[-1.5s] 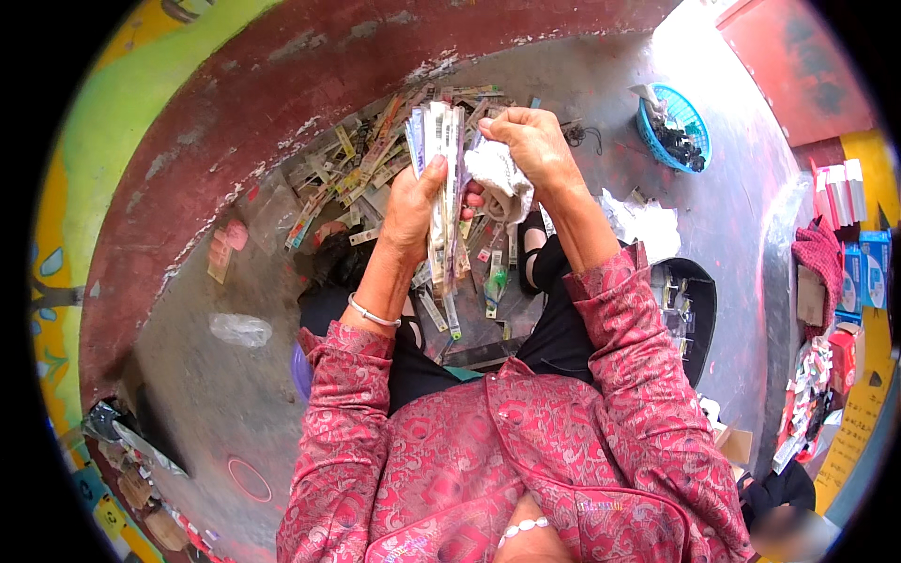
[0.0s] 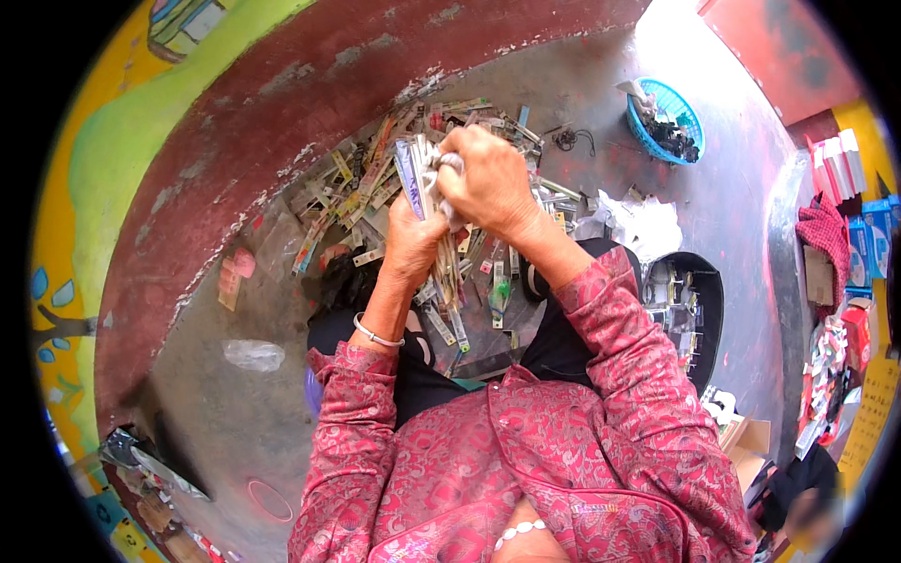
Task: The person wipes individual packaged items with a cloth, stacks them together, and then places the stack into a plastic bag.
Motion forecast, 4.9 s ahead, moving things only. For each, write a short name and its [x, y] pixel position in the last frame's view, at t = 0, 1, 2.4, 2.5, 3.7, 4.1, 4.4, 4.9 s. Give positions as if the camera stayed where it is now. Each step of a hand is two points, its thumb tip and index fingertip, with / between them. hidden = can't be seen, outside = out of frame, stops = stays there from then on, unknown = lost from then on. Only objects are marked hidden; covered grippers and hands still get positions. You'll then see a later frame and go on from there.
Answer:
bundle of long narrow packets: [427, 197] [435, 209] [433, 214] [433, 214] [460, 219] [455, 230] [443, 212] [446, 209]
crumpled off-white cloth: [448, 183] [464, 173] [491, 194] [488, 197] [512, 230] [541, 162] [500, 212] [519, 144]
left hand: [460, 203]/[453, 184] [464, 220]/[459, 204] [439, 216]/[459, 204] [438, 212]/[460, 201] [479, 229]/[482, 206] [474, 249]/[478, 218] [470, 223]/[461, 187] [474, 215]/[464, 195]
right hand: [449, 161]/[453, 152] [468, 132]/[471, 125] [463, 142]/[458, 162] [461, 153]/[459, 166] [481, 193]/[473, 180] [544, 96]/[542, 104] [477, 171]/[460, 162] [520, 112]/[515, 115]

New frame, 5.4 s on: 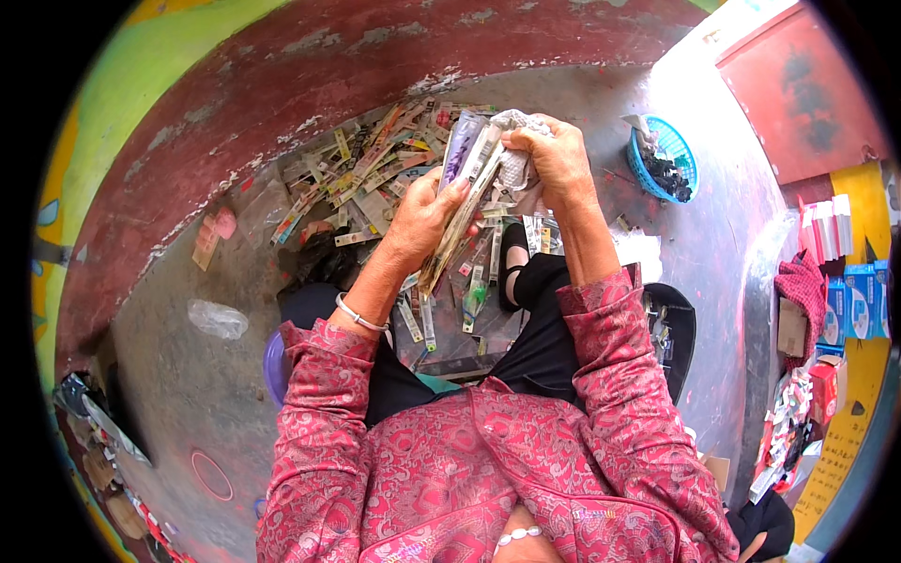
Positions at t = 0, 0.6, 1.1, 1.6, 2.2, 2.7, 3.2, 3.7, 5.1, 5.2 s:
bundle of long narrow packets: [462, 194] [453, 191] [448, 194] [437, 189] [441, 196] [444, 187] [458, 195] [452, 197] [457, 190] [460, 190]
crumpled off-white cloth: [517, 152] [508, 131] [577, 167] [489, 144] [467, 160] [560, 133] [510, 160] [512, 166] [492, 138] [499, 156]
left hand: [465, 178]/[474, 181] [459, 193]/[447, 183] [455, 192]/[446, 190] [442, 193]/[434, 185] [450, 184]/[446, 183] [448, 175]/[444, 176] [460, 178]/[466, 185] [458, 178]/[463, 181] [484, 201]/[448, 177] [486, 204]/[450, 175]
right hand: [508, 137]/[506, 131] [496, 154]/[494, 140] [504, 155]/[504, 147] [506, 162]/[487, 144] [484, 171]/[467, 153] [563, 117]/[555, 109] [496, 147]/[487, 132] [504, 136]/[494, 120] [474, 146]/[489, 128] [479, 146]/[489, 129]

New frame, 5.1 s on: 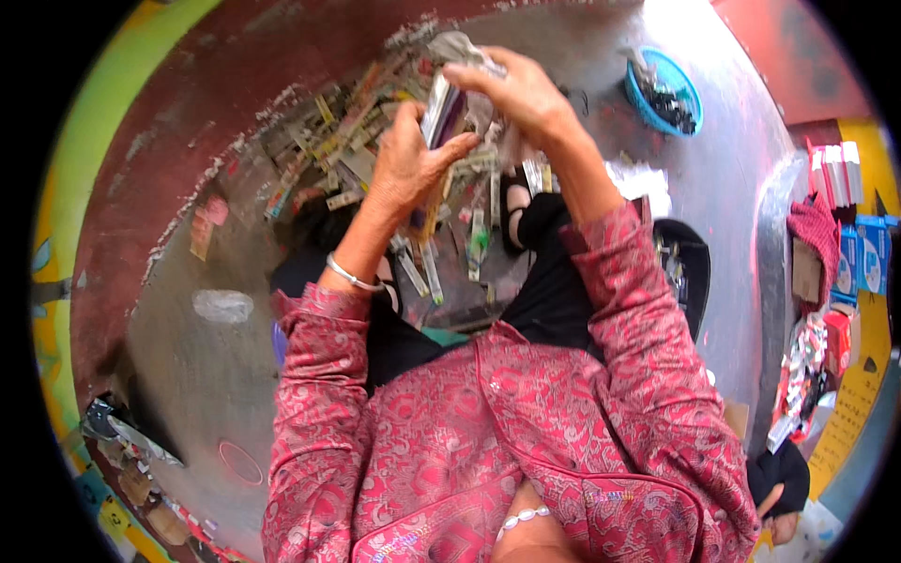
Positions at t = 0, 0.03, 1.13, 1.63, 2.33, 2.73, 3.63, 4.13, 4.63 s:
bundle of long narrow packets: [439, 129] [442, 129] [440, 156] [435, 120] [362, 96] [390, 97] [451, 126] [440, 110] [435, 112]
crumpled off-white cloth: [472, 70] [481, 88] [490, 62] [487, 134] [395, 132] [470, 100] [503, 138] [530, 72] [532, 85]
left hand: [470, 137]/[429, 117] [473, 140]/[430, 115] [466, 148]/[464, 156] [450, 137]/[414, 108] [379, 93]/[398, 88] [427, 108]/[425, 100] [431, 167]/[481, 159] [454, 152]/[469, 140] [426, 149]/[460, 149]
right hand: [451, 80]/[467, 62] [456, 79]/[468, 62] [478, 53]/[471, 36] [454, 71]/[452, 77] [417, 156]/[371, 130] [469, 57]/[460, 53] [474, 46]/[433, 59] [533, 6]/[517, 27] [545, 11]/[520, 31]

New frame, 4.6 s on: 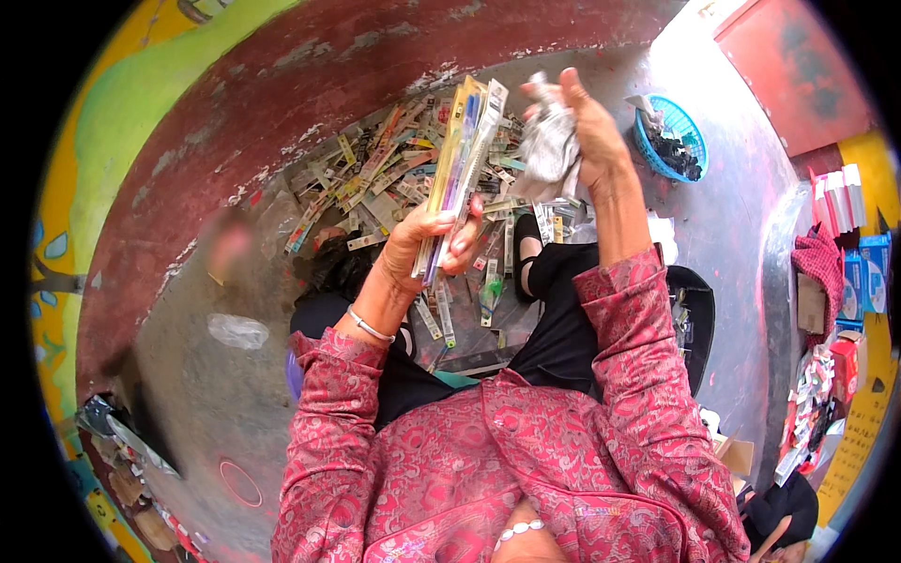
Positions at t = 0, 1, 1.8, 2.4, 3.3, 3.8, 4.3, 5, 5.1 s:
bundle of long narrow packets: [459, 176] [477, 184] [488, 186] [487, 184] [479, 204] [461, 216] [445, 208] [456, 185] [457, 180]
crumpled off-white cloth: [546, 148] [541, 149] [536, 170] [566, 134] [517, 175] [500, 190] [490, 198] [522, 197] [523, 198]
left hand: [451, 212]/[481, 211] [485, 227]/[497, 191] [469, 226]/[505, 186] [488, 227]/[495, 194] [479, 204]/[486, 182] [460, 175]/[479, 175] [449, 174]/[460, 163] [470, 202]/[448, 173] [473, 201]/[445, 158]
right hand: [559, 76]/[535, 94] [535, 95]/[531, 102] [509, 121]/[505, 120] [548, 84]/[546, 97] [483, 137]/[488, 141] [483, 145]/[472, 144] [482, 158]/[467, 146] [492, 172]/[491, 158] [495, 172]/[495, 161]

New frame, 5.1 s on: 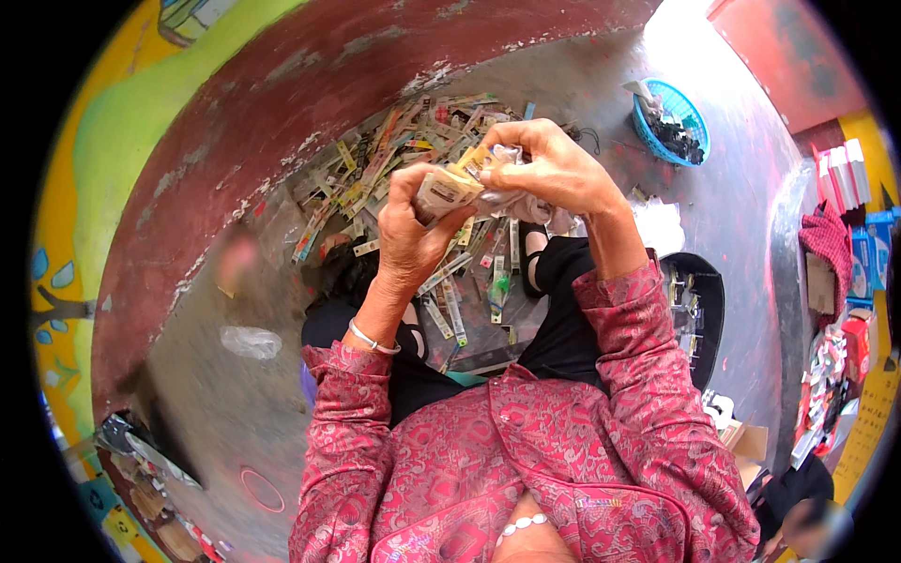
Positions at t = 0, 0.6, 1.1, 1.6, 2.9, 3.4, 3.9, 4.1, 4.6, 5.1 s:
bundle of long narrow packets: [450, 187] [437, 162] [438, 174] [457, 180] [472, 168] [469, 174] [469, 176] [452, 199] [440, 185] [400, 180]
crumpled off-white cloth: [518, 201] [489, 194] [490, 187] [495, 160] [522, 164] [496, 137] [538, 130] [455, 160] [442, 155] [496, 198]
left hand: [469, 206]/[437, 167] [438, 199]/[421, 132] [425, 167]/[447, 158] [447, 178]/[460, 174] [490, 197]/[482, 181] [486, 192]/[462, 185] [487, 195]/[467, 187] [475, 193]/[467, 187] [458, 176]/[460, 173] [375, 155]/[408, 147]
right hand: [488, 177]/[488, 165] [468, 156]/[472, 160] [472, 161]/[474, 161] [482, 143]/[481, 125] [496, 126]/[490, 118] [502, 100]/[499, 95] [535, 77]/[530, 84] [451, 138]/[455, 132] [450, 110]/[452, 108] [472, 134]/[475, 167]

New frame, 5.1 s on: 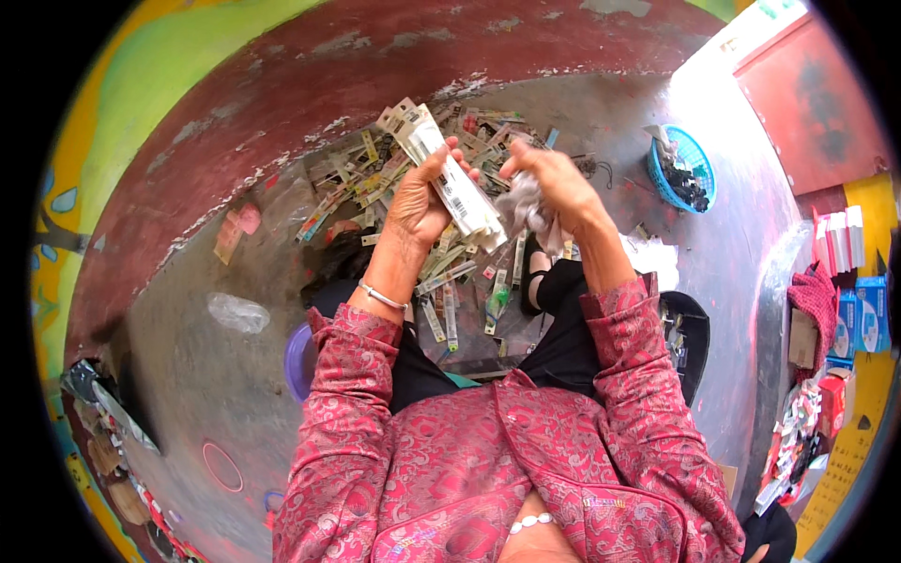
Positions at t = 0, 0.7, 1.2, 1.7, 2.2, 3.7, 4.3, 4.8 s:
bundle of long narrow packets: [443, 173] [421, 156] [427, 157] [411, 153] [438, 115] [493, 158] [502, 168] [484, 186]
crumpled off-white cloth: [528, 208] [513, 155] [531, 146] [558, 214] [556, 225] [556, 191] [576, 207] [586, 222]
left hand: [428, 144]/[455, 144] [434, 148]/[421, 129] [431, 140]/[451, 124] [396, 125]/[420, 110] [437, 131]/[452, 125] [491, 167]/[504, 173] [493, 179]/[501, 187] [483, 204]/[483, 202]
right hand: [519, 144]/[514, 176] [547, 129]/[528, 136] [551, 132]/[542, 137] [477, 171]/[491, 191] [458, 181]/[466, 175] [546, 218]/[545, 208] [564, 223]/[567, 215] [640, 274]/[642, 274]

